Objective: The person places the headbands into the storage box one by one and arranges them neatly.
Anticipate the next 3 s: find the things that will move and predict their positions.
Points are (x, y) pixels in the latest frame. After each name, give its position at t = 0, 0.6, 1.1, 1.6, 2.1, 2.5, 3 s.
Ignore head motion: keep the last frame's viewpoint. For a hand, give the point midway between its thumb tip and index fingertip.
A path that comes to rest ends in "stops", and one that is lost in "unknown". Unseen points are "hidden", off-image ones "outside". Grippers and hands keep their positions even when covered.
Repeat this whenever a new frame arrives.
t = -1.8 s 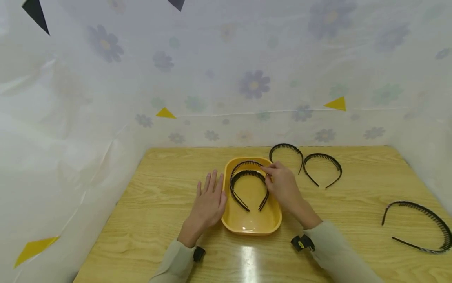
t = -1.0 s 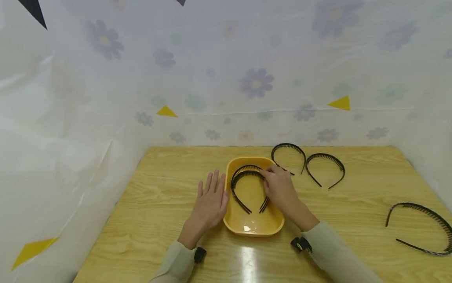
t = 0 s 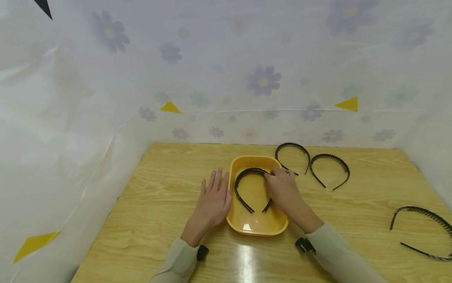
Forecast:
right hand: (269, 178) (270, 180) (269, 179) (268, 177) (275, 177) (291, 180) (320, 188)

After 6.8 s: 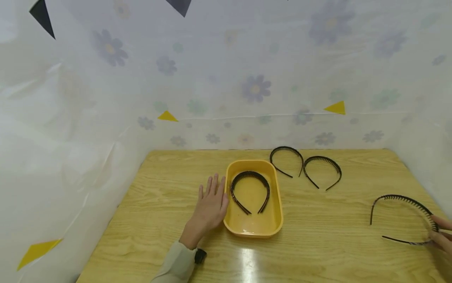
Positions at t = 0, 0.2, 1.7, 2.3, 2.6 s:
black toothed headband: (422, 208) (415, 204) (359, 168) (340, 153) hidden
right hand: (436, 219) (428, 213) (376, 184) (359, 171) unknown

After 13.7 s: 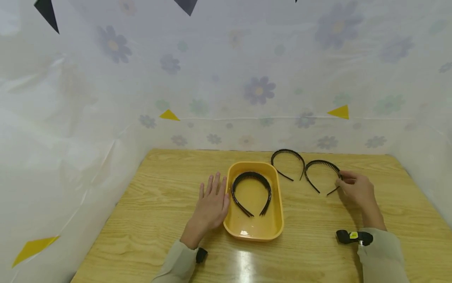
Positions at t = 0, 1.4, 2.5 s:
black toothed headband: (323, 162) (326, 157) (327, 151)
right hand: (341, 177) (346, 172) (347, 165)

